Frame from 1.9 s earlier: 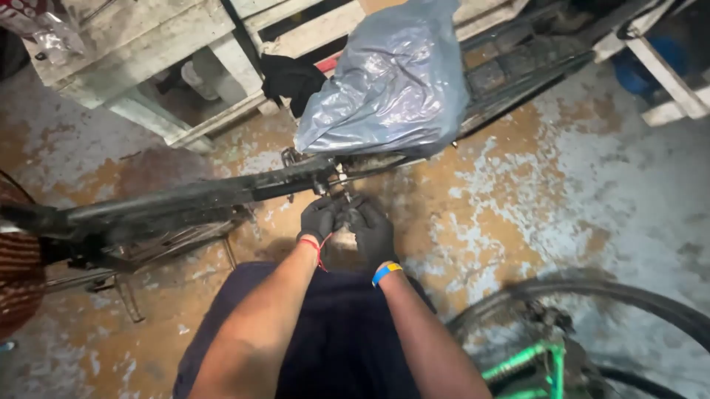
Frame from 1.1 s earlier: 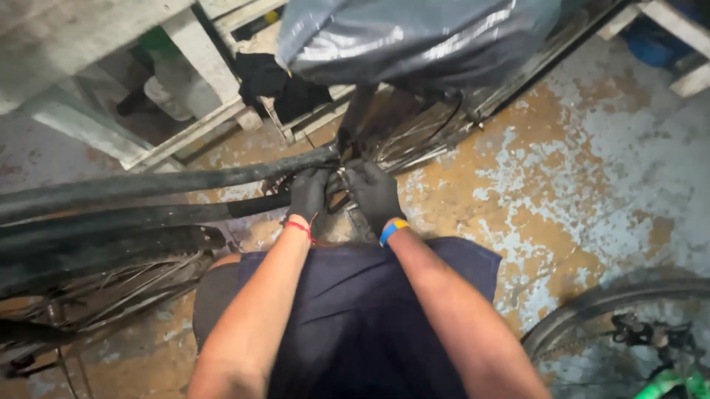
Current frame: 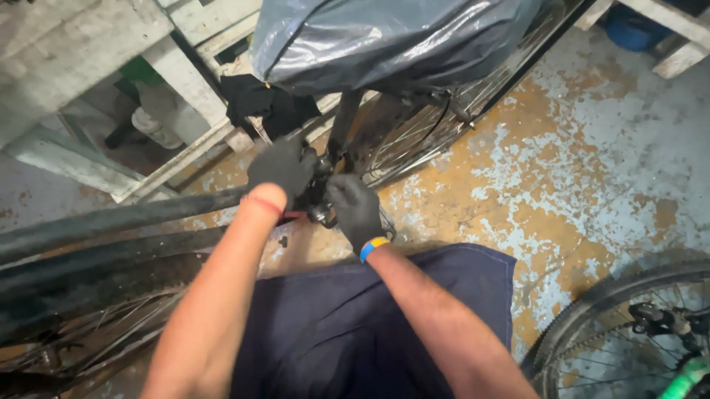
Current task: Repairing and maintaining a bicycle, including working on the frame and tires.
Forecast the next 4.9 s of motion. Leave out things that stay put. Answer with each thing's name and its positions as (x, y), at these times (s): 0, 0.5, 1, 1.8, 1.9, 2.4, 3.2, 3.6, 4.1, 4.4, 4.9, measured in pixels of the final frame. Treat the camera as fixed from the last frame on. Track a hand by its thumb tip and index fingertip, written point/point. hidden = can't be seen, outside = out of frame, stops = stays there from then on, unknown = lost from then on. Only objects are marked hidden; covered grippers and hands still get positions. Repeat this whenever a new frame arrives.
left hand: (314, 151)/(306, 148) (321, 158)/(318, 155) (322, 152)/(321, 148) (319, 174)/(319, 166) (321, 174)/(320, 166) (321, 172)/(319, 167) (323, 168)/(324, 162) (328, 169)/(329, 164) (334, 171)/(337, 168) stops
right hand: (331, 183)/(331, 177) (331, 186)/(332, 179) (342, 168)/(335, 166) (337, 179)/(335, 166) (338, 177)/(334, 167) (338, 174)/(333, 171) (336, 167)/(335, 163) (341, 165)/(338, 157) (340, 177)/(336, 168) stops

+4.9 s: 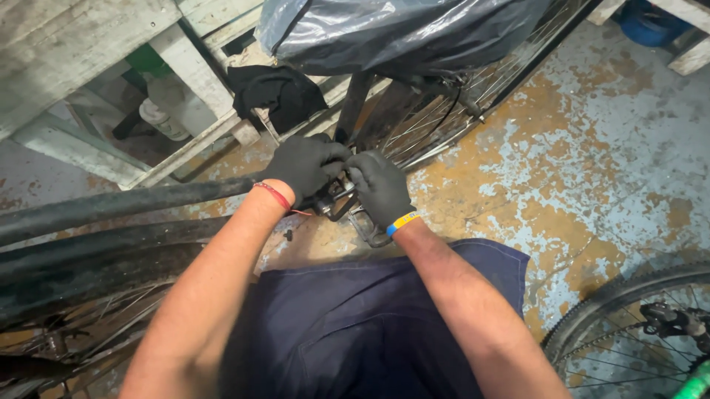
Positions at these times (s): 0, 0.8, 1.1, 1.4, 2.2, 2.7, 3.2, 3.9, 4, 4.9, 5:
left hand: (340, 165)/(343, 161) (335, 167)/(339, 159) (332, 169)/(334, 157) (324, 169)/(320, 157) (339, 173)/(331, 163) (338, 168)/(339, 160) (338, 158)/(333, 151) (347, 178)/(343, 168) (347, 174)/(339, 166) (331, 163)/(334, 157) (331, 165)/(331, 159)
right hand: (352, 169)/(348, 162) (337, 168)/(348, 159) (337, 169)/(335, 180) (343, 163)/(340, 172) (338, 167)/(335, 178) (349, 170)/(345, 180) (335, 152)/(332, 156) (351, 169)/(345, 175) (347, 162)/(343, 171) (340, 163)/(337, 169) (346, 166)/(344, 173)

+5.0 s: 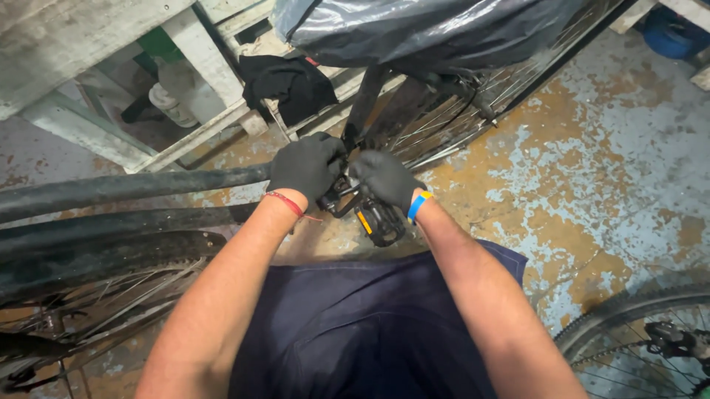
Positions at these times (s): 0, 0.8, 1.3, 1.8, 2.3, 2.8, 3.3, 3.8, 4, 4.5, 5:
left hand: (340, 162)/(341, 156) (335, 160)/(331, 153) (341, 162)/(337, 150) (334, 164)/(330, 151) (337, 163)/(330, 150) (345, 156)/(339, 147) (345, 156)/(340, 149) (335, 151)/(336, 146) (333, 161)/(330, 149) (320, 164)/(313, 159) (314, 160)/(312, 163)
right hand: (355, 164)/(354, 172) (351, 137)/(342, 148) (380, 144)/(372, 154) (357, 161)/(351, 167) (370, 128)/(370, 137) (413, 175)/(399, 179) (398, 185)/(388, 195) (401, 189)/(393, 193) (403, 185)/(394, 191) (385, 160)/(380, 160) (389, 154)/(386, 153)

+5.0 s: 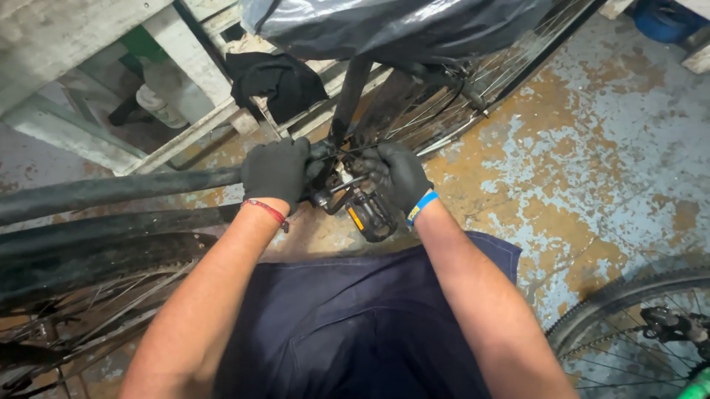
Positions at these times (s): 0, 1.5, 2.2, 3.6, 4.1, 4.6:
left hand: (299, 158)/(297, 161) (325, 173)/(305, 147) (324, 175)/(305, 151) (330, 197)/(324, 180) outside/(632, 297) unknown
right hand: (377, 148)/(374, 148) (427, 147)/(418, 165) (379, 196)/(379, 196) (407, 211)/(404, 204) (631, 165)/(532, 221) unknown

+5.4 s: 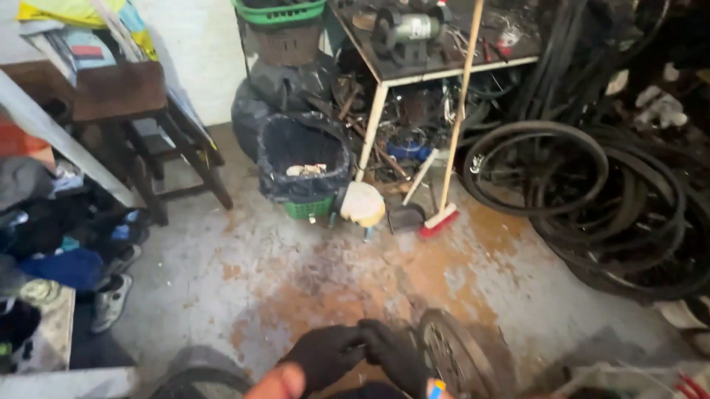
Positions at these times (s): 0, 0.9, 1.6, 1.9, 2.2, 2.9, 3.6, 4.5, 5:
red and black handled cutting pliers: hidden hidden (481, 59) (481, 59) (481, 59) (532, 156) outside outside outside
left hand: (365, 353)/(366, 349) (364, 166)/(374, 152) (484, 78)/(479, 85) (474, 94)/(471, 88) (491, 63)/(472, 73) (501, 155)/(490, 160) (400, 342)/(397, 347) outside outside
right hand: (367, 330)/(359, 326) (379, 126)/(390, 125) (503, 59)/(500, 67) (504, 53)/(502, 64) (498, 58)/(490, 68) (521, 141)/(519, 143) (441, 371)/(440, 385) outside outside

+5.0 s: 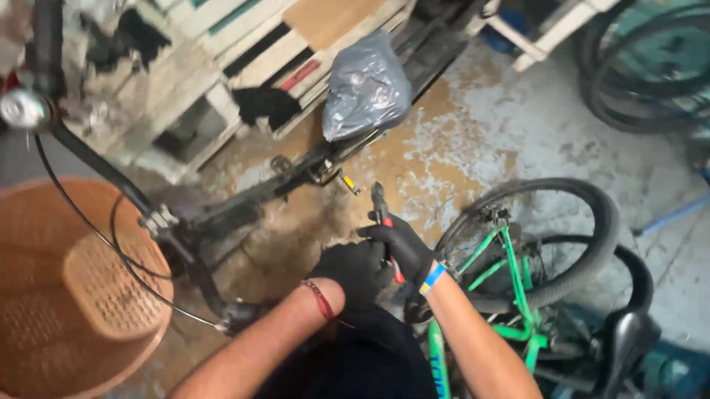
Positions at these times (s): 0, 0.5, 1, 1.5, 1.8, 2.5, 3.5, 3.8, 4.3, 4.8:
red and black handled cutting pliers: (384, 219) (362, 196) (341, 174) (329, 164) (327, 162) hidden (334, 166) (346, 165) (361, 185) (320, 128)
left hand: (391, 273)/(374, 258) (365, 199)/(353, 206) (331, 182)/(332, 187) (315, 171)/(326, 181) (312, 171)/(324, 181) (308, 162)/(314, 174) (315, 177)/(324, 190) (318, 182)/(324, 194) (315, 185)/(316, 189) (309, 125)/(308, 135)
right hand: (363, 230)/(367, 216) (351, 200)/(350, 202) (333, 182)/(334, 187) (315, 179)/(321, 183) (310, 179)/(315, 182) (325, 184)/(327, 183) (325, 177)/(328, 182) (342, 171)/(352, 176) (350, 196)/(356, 192) (311, 143)/(313, 148)

